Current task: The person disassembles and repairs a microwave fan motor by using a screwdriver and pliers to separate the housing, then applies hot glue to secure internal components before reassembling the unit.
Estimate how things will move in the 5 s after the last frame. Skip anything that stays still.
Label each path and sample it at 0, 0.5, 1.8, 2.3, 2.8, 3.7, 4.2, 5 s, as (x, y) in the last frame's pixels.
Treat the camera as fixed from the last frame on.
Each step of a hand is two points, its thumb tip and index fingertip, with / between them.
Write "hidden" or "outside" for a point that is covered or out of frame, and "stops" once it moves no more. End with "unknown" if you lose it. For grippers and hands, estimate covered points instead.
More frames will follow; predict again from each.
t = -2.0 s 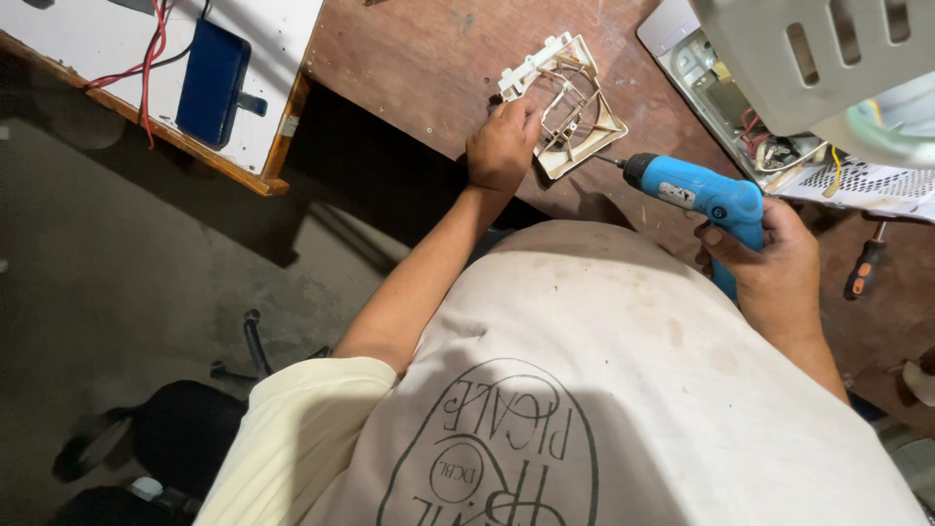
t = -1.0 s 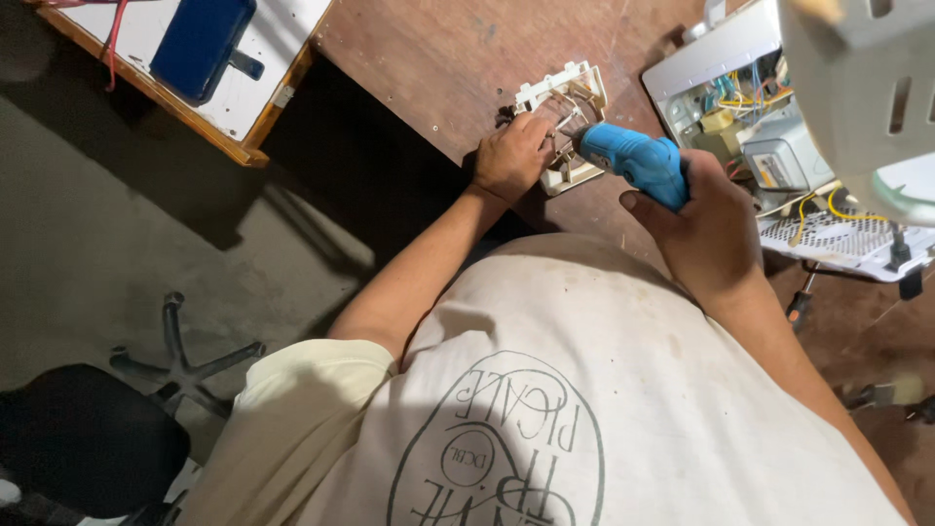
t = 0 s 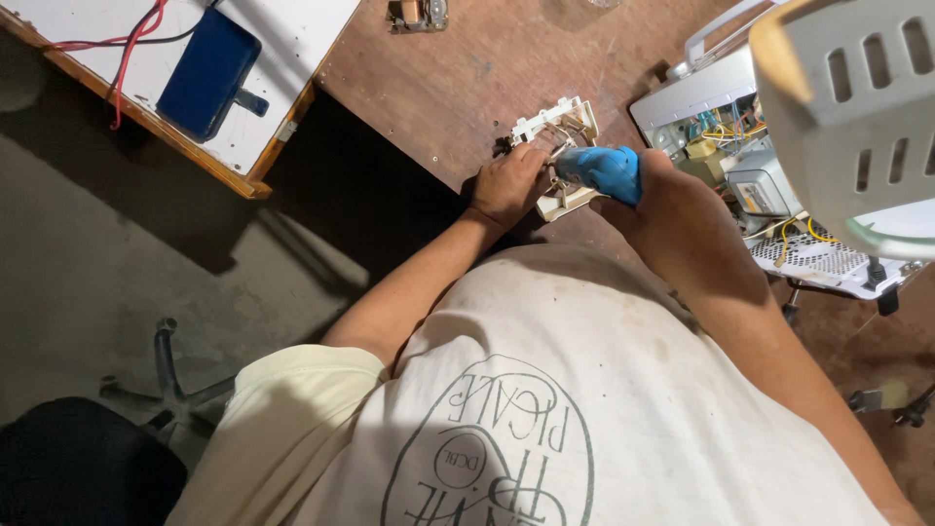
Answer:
blue cordless screwdriver: (602, 168) (588, 165) (730, 330) (804, 487) (813, 437) (636, 260) (622, 250) (616, 225)
white plastic fan housing: (560, 155) (539, 142) (544, 152) (552, 148) stops
small screw: hidden hidden hidden hidden (763, 346) (550, 200) (549, 195) (573, 202)
left hand: (553, 170)/(546, 159) (533, 174)/(528, 160) (548, 204)/(543, 188) (801, 273)/(806, 269) (792, 330)/(770, 338) (548, 198)/(553, 195) (545, 187)/(546, 194) (574, 194)/(586, 201)
right hand: (595, 201)/(645, 184) (578, 183)/(606, 168) (720, 362)/(740, 325) (800, 512)/(803, 505) (809, 470)/(817, 449) (642, 302)/(674, 271) (613, 292)/(649, 267) (602, 263)/(640, 240)

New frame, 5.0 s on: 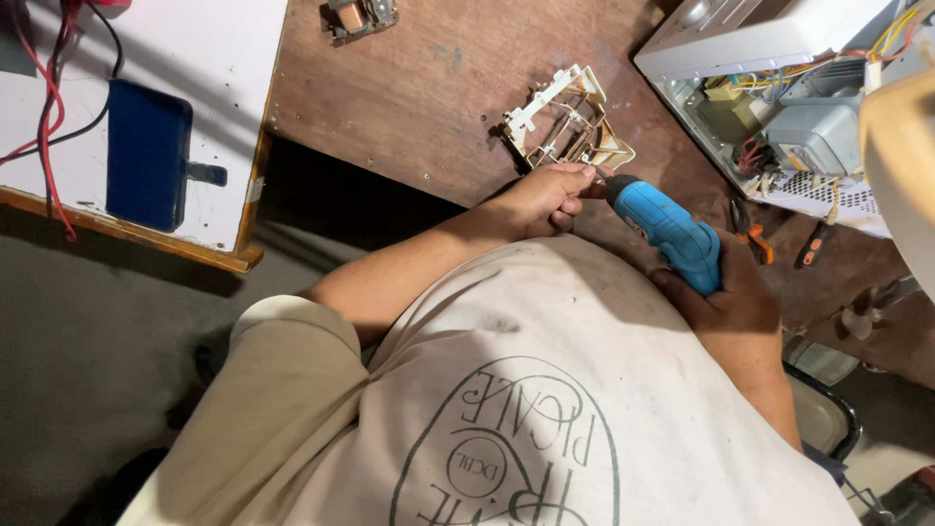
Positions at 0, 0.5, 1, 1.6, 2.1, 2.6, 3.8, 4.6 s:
blue cordless screwdriver: (666, 225) (665, 216) (662, 200) (671, 177) (662, 163) (665, 155) (679, 126) (656, 191)
white plastic fan housing: (567, 126) (567, 126) (567, 126) (562, 106) (571, 115) (571, 115) (571, 115) (576, 98)
small screw: (596, 178) (599, 173) (587, 149) (592, 142) hidden hidden hidden hidden
left hand: (596, 169)/(611, 173) (598, 164)/(611, 168) (589, 160)/(585, 170) (586, 145)/(587, 139) (466, 151)/(476, 159) (449, 224)/(456, 215) (496, 101)/(507, 91) (549, 76)/(550, 72)
right hand: (660, 274)/(695, 234) (664, 270)/(699, 225) (658, 248)/(699, 198) (668, 215)/(714, 183) (657, 207)/(714, 184) (658, 190)/(682, 171) (673, 181)/(693, 139) (647, 230)/(685, 211)

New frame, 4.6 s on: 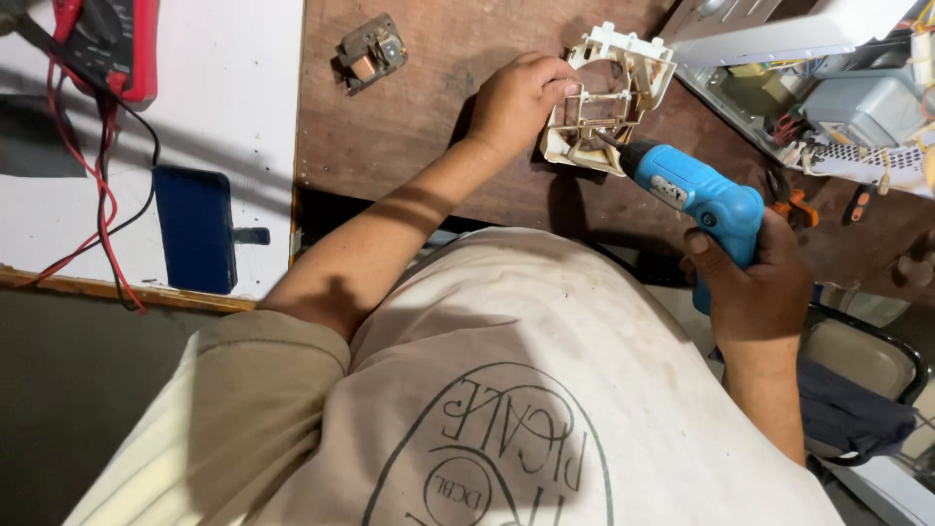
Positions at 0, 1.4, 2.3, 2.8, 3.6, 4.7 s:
blue cordless screwdriver: (701, 193) (700, 224) (750, 146) (716, 130) (722, 131) (648, 99)
white plastic fan housing: (602, 102) (583, 139) (591, 143) (600, 141) (605, 146) (606, 158)
left hand: (572, 85)/(572, 80) (569, 90)/(563, 86) (592, 80)/(582, 88) (601, 94)/(593, 95) (596, 104)/(589, 109) (591, 105)/(592, 102)
right hand: (698, 235)/(733, 207) (692, 257)/(711, 241) (739, 193)/(765, 146) (722, 173)/(760, 105) (725, 176)/(765, 114) (661, 154)/(707, 93)

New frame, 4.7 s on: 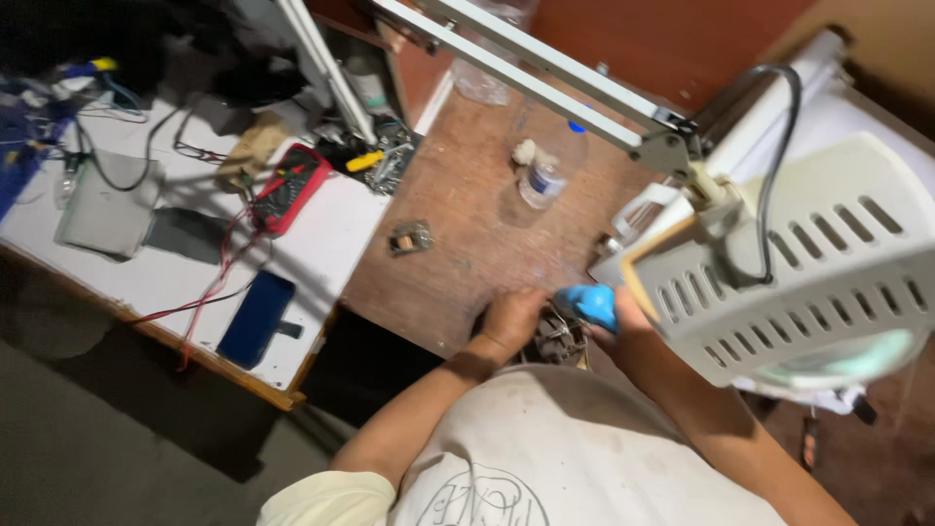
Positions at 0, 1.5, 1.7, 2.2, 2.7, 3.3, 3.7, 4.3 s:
blue cordless screwdriver: (587, 304) (577, 309) (578, 303) (606, 311) (556, 282) stops
white plastic fan housing: (555, 338) (556, 335) (557, 337) (501, 280) (478, 285) (476, 283) (482, 291) (514, 304)
small metal fan motor with copper coil: (411, 238) (411, 238) (411, 238) (411, 238) (411, 238) (431, 208) stops
left hand: (547, 300)/(548, 298) (538, 305)/(560, 277) (549, 305)/(557, 277) (474, 263)/(470, 245) (438, 276)/(437, 266) (432, 220)/(434, 204) (455, 281)/(447, 269) (468, 309)/(461, 278)
right hand: (600, 346)/(632, 310) (576, 328)/(614, 326) (579, 325)/(616, 319) (618, 333)/(621, 337) (565, 311)/(591, 305) (551, 407)/(556, 403) (530, 376)/(537, 369) (546, 340)/(553, 304)

